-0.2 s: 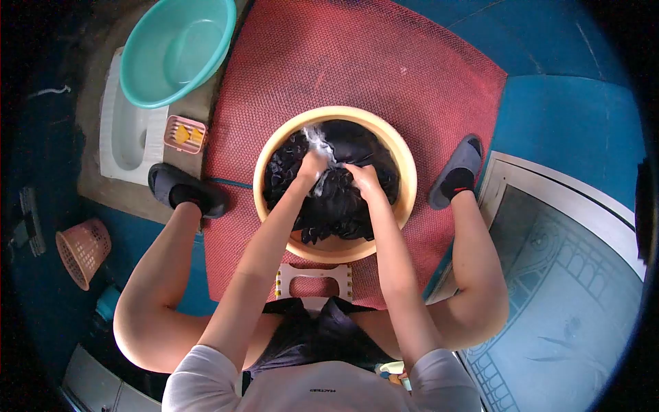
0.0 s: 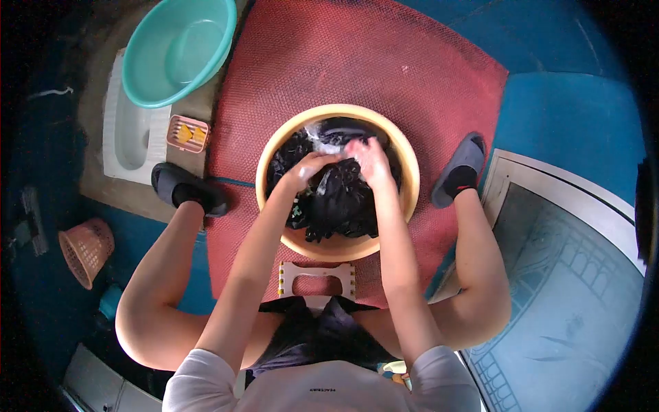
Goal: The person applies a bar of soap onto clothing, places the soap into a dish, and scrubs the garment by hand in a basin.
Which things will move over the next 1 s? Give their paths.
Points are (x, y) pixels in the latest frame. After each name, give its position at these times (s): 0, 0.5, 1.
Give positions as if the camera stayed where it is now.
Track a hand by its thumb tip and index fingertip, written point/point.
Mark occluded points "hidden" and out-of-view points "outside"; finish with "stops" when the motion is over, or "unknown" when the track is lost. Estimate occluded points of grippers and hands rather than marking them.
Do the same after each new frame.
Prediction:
left hand: (334, 159)/(337, 157) (331, 180)/(330, 169) (307, 203)/(305, 183)
right hand: (367, 139)/(351, 142) (350, 170)/(357, 168) (373, 184)/(375, 180)

